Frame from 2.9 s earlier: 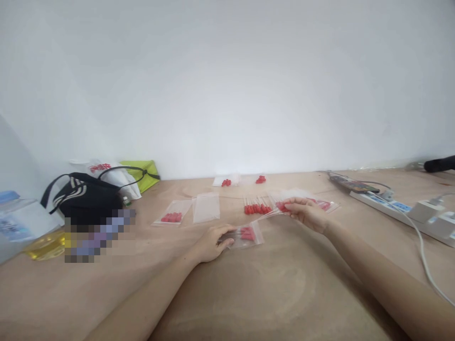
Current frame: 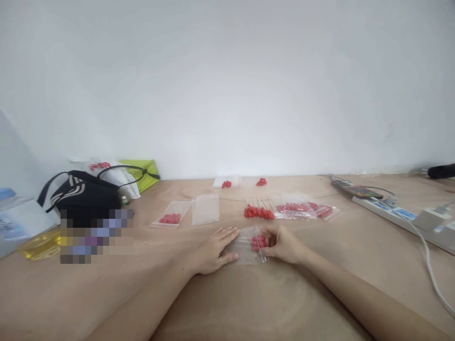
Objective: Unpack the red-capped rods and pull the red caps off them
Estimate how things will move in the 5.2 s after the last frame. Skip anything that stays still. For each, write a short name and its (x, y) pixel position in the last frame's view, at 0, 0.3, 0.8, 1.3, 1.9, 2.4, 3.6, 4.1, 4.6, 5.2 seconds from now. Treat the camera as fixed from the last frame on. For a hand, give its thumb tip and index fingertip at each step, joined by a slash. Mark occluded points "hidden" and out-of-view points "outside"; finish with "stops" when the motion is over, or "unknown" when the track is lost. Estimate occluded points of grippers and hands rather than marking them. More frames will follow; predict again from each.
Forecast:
clear zip bag: (244, 247) (247, 246) (247, 246) (236, 250) (235, 255) (208, 212) (197, 213) stops
clear zip bag: (172, 213) (172, 213) (172, 213) (172, 213) (172, 213) (172, 213) (166, 215) (232, 225) (245, 234) (246, 236)
bunch of red-capped rods: (257, 242) (272, 240) (273, 237) (283, 231) (270, 199) (262, 208) (265, 208) (269, 211) stops
left hand: (237, 258)/(240, 232) (237, 258)/(240, 233) (237, 257)/(238, 234) (229, 237)/(224, 242) (227, 247)/(221, 247) (199, 215)/(195, 210) (162, 215)/(157, 217) (228, 226)/(216, 210) (255, 261)/(253, 243) (251, 251)/(252, 235)
right hand: (260, 254)/(261, 246) (278, 250)/(274, 240) (277, 245)/(276, 233) (284, 229)/(284, 224) (270, 196)/(266, 193) (259, 212)/(251, 208) (262, 214)/(261, 206) (260, 231)/(261, 236) unknown

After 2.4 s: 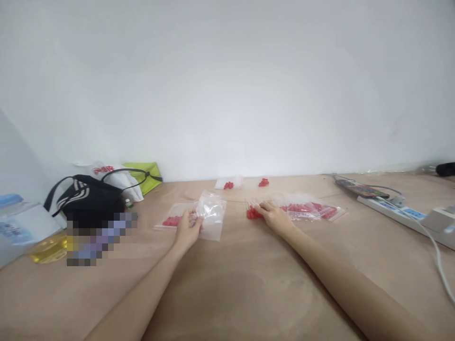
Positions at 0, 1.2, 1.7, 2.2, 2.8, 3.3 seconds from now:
clear zip bag: (211, 214) (200, 216) stops
clear zip bag: (173, 217) (169, 218) (235, 227) (249, 237) stops
left hand: (202, 217)/(198, 212) (165, 218)/(160, 220) (231, 228)/(219, 212) (259, 264)/(257, 245) (254, 253)/(256, 237) (258, 234)/(264, 234)
right hand: (262, 213)/(254, 209) (265, 215)/(264, 208) (264, 233)/(265, 238) unknown

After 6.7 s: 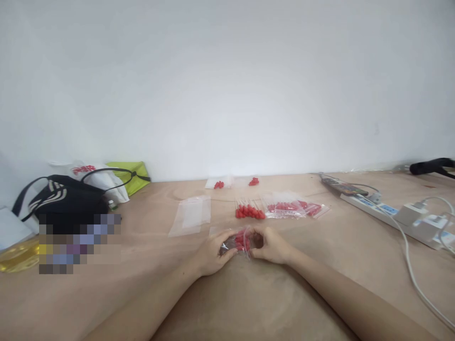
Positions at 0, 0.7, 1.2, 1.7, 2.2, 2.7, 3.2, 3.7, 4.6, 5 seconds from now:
bunch of red-capped rods: (242, 242) (242, 243) (244, 245) (248, 245) (249, 246) (255, 243) (270, 226) (272, 203) (264, 211) (264, 212)
left hand: (237, 250)/(242, 235) (236, 251)/(242, 234) (234, 253)/(241, 235) (235, 254)/(242, 237) (235, 255)/(241, 237) (235, 255)/(240, 237) (235, 255)/(242, 238) (251, 216)/(252, 201) (239, 217)/(239, 207) (234, 220)/(233, 201)
right hand: (250, 255)/(247, 243) (248, 254)/(245, 245) (250, 256)/(249, 247) (253, 256)/(250, 246) (253, 255)/(251, 247) (257, 250)/(261, 244) (274, 225)/(272, 222) (264, 203)/(266, 203) (259, 207)/(258, 208) (263, 208)/(261, 209)

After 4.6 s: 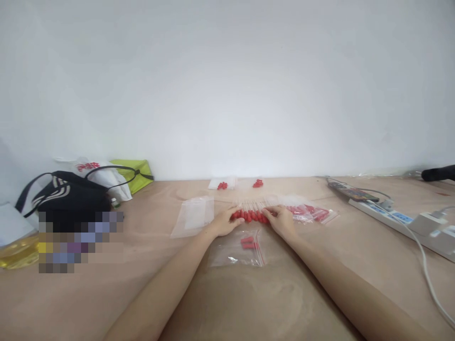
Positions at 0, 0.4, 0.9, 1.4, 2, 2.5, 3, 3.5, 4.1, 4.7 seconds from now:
clear zip bag: (237, 249) (237, 249) (237, 249) (237, 249) (239, 250) (241, 254) (242, 252) (242, 252) (238, 251) (195, 215)
bunch of red-capped rods: (246, 243) (246, 243) (246, 243) (246, 243) (245, 245) (250, 252) (262, 251) (282, 232) (260, 207) (245, 213)
left hand: (243, 220)/(243, 209) (238, 222)/(236, 202) (227, 220)/(235, 210) (223, 210)/(228, 201) (235, 259)/(242, 237) (236, 261)/(243, 240) (236, 262)/(243, 242) (236, 262)/(242, 246) (221, 245)/(221, 233) (183, 217)/(182, 217)
right hand: (264, 210)/(263, 211) (268, 211)/(266, 212) (268, 210)/(268, 212) (263, 215)/(263, 216) (255, 245)/(253, 246) (256, 263)/(255, 249) (264, 257)/(264, 253) (285, 237)/(286, 234) (262, 208)/(257, 203) (244, 214)/(242, 216)

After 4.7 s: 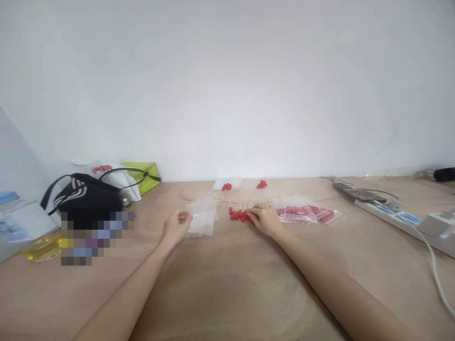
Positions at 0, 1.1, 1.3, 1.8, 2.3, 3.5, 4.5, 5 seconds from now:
clear zip bag: (202, 214) (200, 213) (198, 217) (191, 220) stops
clear zip bag: (297, 209) (297, 209) (297, 209) (298, 208) (303, 206) (240, 256) stops
bunch of red-capped rods: hidden hidden hidden hidden (309, 212) (244, 256) (242, 257) (240, 258)
left hand: (191, 216)/(189, 216) (211, 216)/(210, 207) (215, 208)/(215, 204) (232, 208)/(231, 202) (226, 214)/(226, 211) (248, 247)/(255, 241) (244, 245)/(248, 248) (243, 245)/(245, 247)
right hand: (249, 214)/(247, 216) (295, 223)/(288, 212) (299, 221)/(291, 211) (305, 212)/(301, 214) (323, 203)/(321, 207) (248, 251)/(259, 234) (252, 244)/(255, 239) (253, 249)/(253, 253)

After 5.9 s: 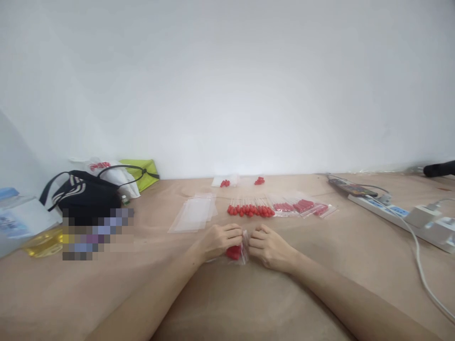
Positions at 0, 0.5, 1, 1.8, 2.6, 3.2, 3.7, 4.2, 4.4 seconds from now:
clear zip bag: (230, 249) (242, 245) (240, 242) (241, 241) (243, 242) (244, 243) (239, 245) stops
bunch of red-capped rods: (233, 253) (245, 249) (248, 245) (249, 241) (264, 237) (287, 200) (238, 200) (235, 208) (235, 208)
left hand: (237, 241)/(241, 244) (237, 253)/(241, 234) (241, 248)/(246, 233) (242, 245)/(245, 235) (241, 246)/(244, 235) (237, 241)/(241, 229) (228, 196)/(232, 195) unknown
right hand: (251, 248)/(254, 256) (264, 246)/(257, 248) (254, 248)/(255, 237) (254, 251)/(257, 243) (267, 246)/(265, 235) (289, 200)/(288, 197) (237, 203)/(235, 199) (258, 209)/(258, 213) (270, 221)/(269, 225)

